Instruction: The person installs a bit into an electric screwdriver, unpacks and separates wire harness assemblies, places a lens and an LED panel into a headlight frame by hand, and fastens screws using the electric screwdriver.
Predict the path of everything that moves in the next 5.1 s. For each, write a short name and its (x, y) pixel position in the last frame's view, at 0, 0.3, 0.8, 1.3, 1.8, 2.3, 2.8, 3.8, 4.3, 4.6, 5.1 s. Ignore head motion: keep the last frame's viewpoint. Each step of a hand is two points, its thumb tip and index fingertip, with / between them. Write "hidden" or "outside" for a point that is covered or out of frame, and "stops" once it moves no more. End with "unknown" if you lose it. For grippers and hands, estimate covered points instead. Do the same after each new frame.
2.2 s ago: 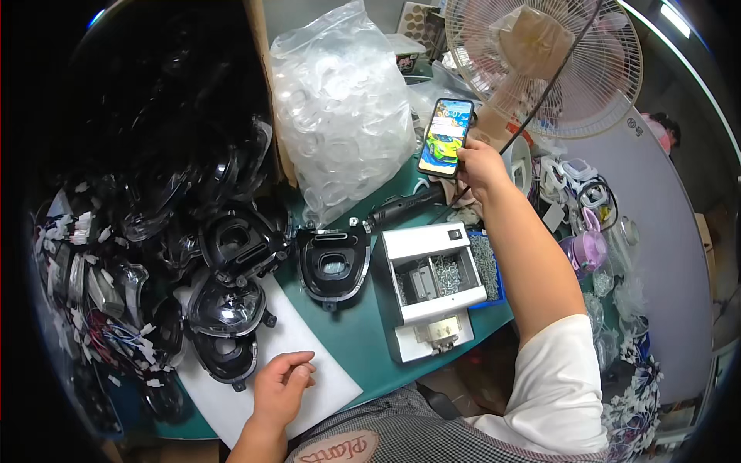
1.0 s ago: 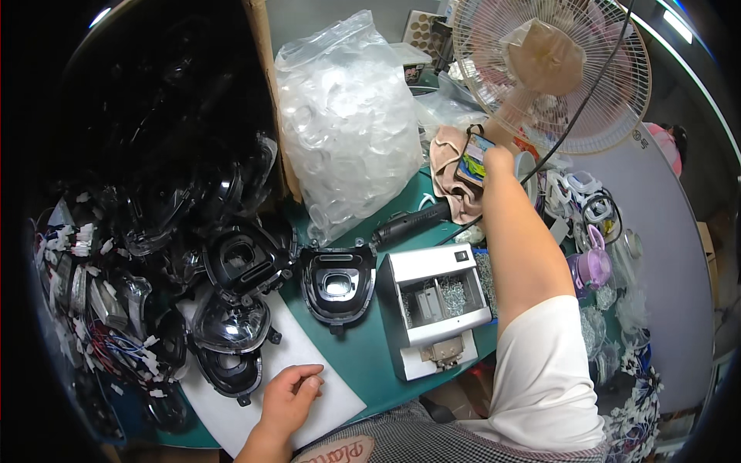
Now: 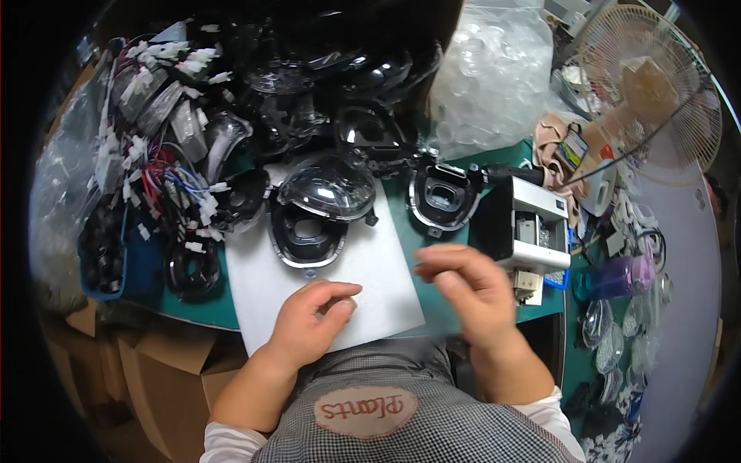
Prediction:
black corded electric screwdriver: (509, 175) (509, 175) (509, 175) (513, 173) (561, 157) (541, 152) (594, 103) (543, 237) (540, 269) (545, 268) (569, 295)
long copper-colored screwdriver bit: hidden hidden hidden hidden hidden hidden hidden (437, 273) (419, 281) (434, 276) (426, 230)
left hand: (340, 306)/(350, 293) (318, 308)/(325, 297) (328, 301)/(333, 290) (368, 294)/(371, 281) (413, 259)/(415, 240) (573, 138)/(551, 102) unknown
right hand: (439, 279)/(425, 262) (476, 312)/(463, 294) (592, 240)/(587, 229) (574, 138)/(563, 139) (671, 72)/(656, 55) unknown

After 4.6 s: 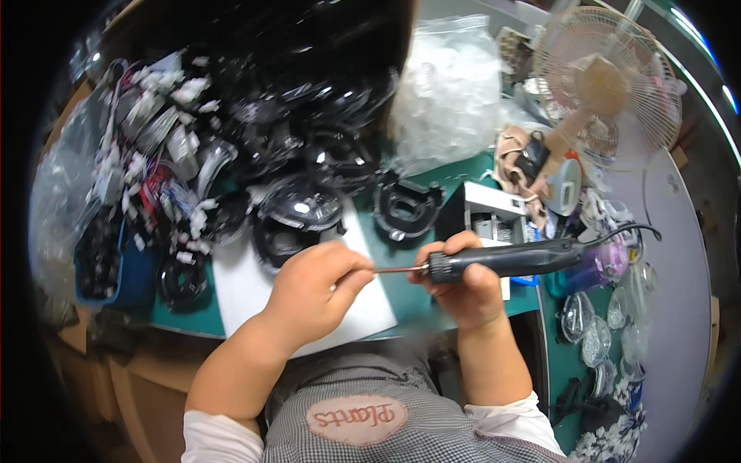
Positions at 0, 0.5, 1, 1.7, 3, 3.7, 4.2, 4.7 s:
black corded electric screwdriver: (504, 260) (545, 285) (531, 302) (559, 280) (527, 327) (527, 321) (548, 291) (573, 277)
long copper-colored screwdriver bit: (395, 270) (387, 231) (433, 180) (536, 120) hidden hidden hidden hidden
left hand: (364, 276)/(364, 270) (356, 241)/(351, 241) (406, 190)/(404, 190) (514, 109)/(516, 105) (469, 115)/(464, 116) (484, 121)/(485, 124) (521, 115)/(511, 111) (70, 259)/(73, 230)
right hand: (476, 273)/(449, 246) (522, 297)/(504, 266) (513, 323)/(493, 295) (548, 294)/(535, 270) (557, 303)/(536, 295) (555, 303)/(532, 296) (538, 308)/(531, 292) (559, 306)/(546, 289)

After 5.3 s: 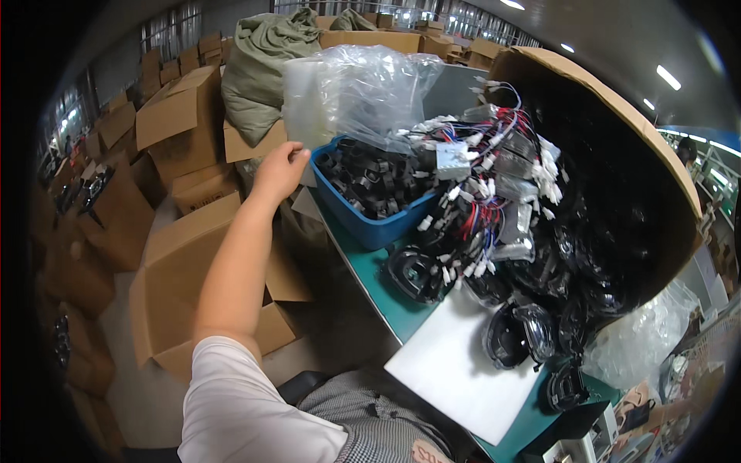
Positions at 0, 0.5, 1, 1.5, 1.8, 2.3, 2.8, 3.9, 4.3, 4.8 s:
crumpled clear plastic bag: (376, 93) (392, 84) (389, 85) (410, 83) (417, 84) (407, 86) stops
left hand: (308, 153)/(298, 146) (413, 100)/(378, 79) (387, 102)/(376, 94) (441, 92)/(414, 83) (432, 95)/(421, 89) (380, 115)/(378, 102) (384, 116)/(379, 109) (365, 119)/(366, 117) (370, 112)/(372, 111) (377, 104)/(376, 104)
right hand: outside outside/(575, 448) (550, 450)/(549, 431) (578, 438)/(577, 419) (575, 438)/(575, 420) (570, 427)/(572, 410) (569, 431)/(571, 409) (561, 429)/(563, 410) (561, 421)/(564, 403) (557, 425)/(560, 409)

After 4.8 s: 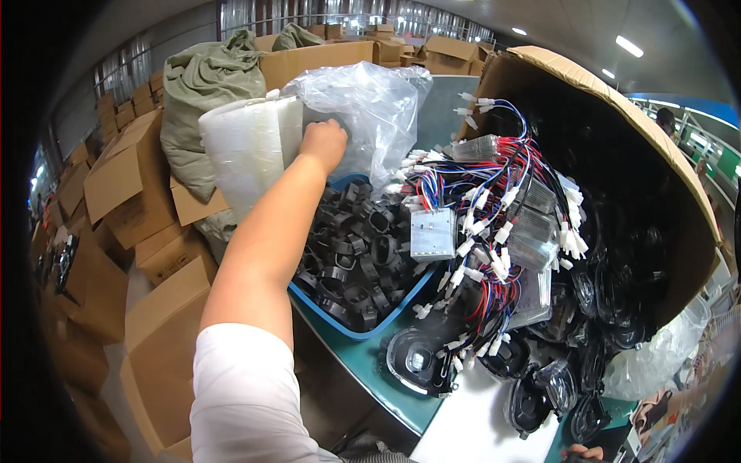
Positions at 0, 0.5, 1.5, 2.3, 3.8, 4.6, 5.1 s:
black corded electric screwdriver: hidden outside outside outside outside outside (567, 461)
short silver screwdriver bit: hidden hidden hidden (453, 421) outside outside hidden
left hand: (334, 140)/(333, 139) (331, 134)/(332, 134) (304, 125)/(303, 124) (448, 429)/(444, 413) outside outside/(541, 449) outside
right hand: outside/(587, 452) outside/(586, 454) outside/(583, 461) outside outside/(564, 455) outside/(548, 461) (595, 456)/(586, 431)

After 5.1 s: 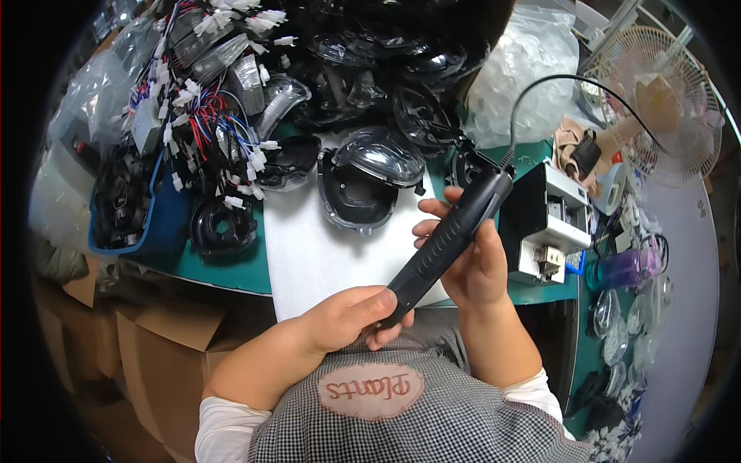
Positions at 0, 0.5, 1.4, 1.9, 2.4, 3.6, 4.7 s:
black corded electric screwdriver: (448, 242) (444, 246) (446, 244) (450, 247) (454, 244) (544, 254) (559, 249)
short silver screwdriver bit: hidden hidden hidden hidden hidden (458, 285) (476, 277)
black headlight frame: (358, 192) (358, 192) (358, 192) (358, 192) (358, 192) (381, 243) (382, 236)
left hand: (393, 294)/(409, 322) (424, 329)/(421, 313) (426, 325)/(418, 321) (422, 322)/(415, 314) (421, 320)/(413, 309) (382, 298)/(387, 284) (382, 284)/(387, 273)
right hand: (486, 219)/(451, 190) (464, 208)/(449, 190) (452, 214)/(448, 192) (448, 215)/(453, 194) (448, 220)/(461, 192) (532, 245)/(580, 208) (556, 238)/(600, 210)

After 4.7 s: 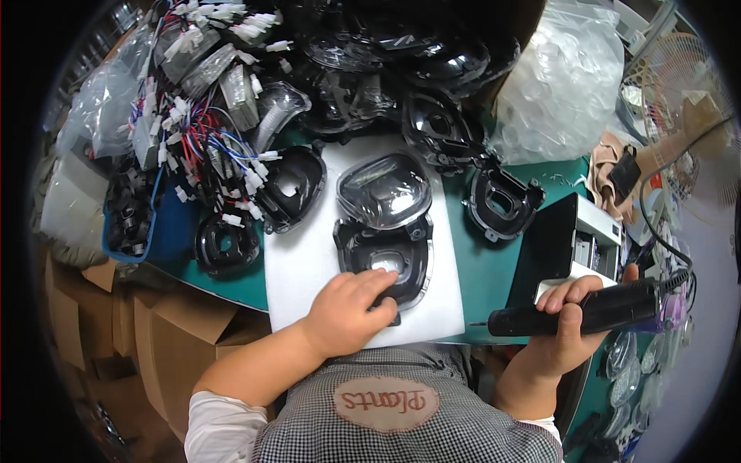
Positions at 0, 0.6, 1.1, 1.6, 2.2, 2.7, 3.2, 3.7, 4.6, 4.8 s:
black corded electric screwdriver: (575, 313) (496, 249) (469, 225) stops
short silver screwdriver bit: (478, 325) (450, 315) (459, 306) (454, 312) (455, 307) (451, 331) hidden hidden hidden hidden
bundle of LED panels with wires: hidden (190, 27) (190, 27) (215, 18) hidden (83, 76) (382, 264) (358, 248) (360, 241) (359, 236)
left hand: (381, 315)/(386, 305) (319, 298)/(307, 278) (124, 59)/(124, 48) outside/(184, 21) unknown
right hand: (573, 305)/(632, 264) (490, 235)/(544, 197) (470, 247)/(491, 209) (466, 246)/(483, 218) (469, 240)/(484, 213) (481, 269)/(498, 228) (434, 273)/(388, 216) (397, 280)/(444, 191) (379, 275)/(378, 280) (393, 280)/(400, 281)

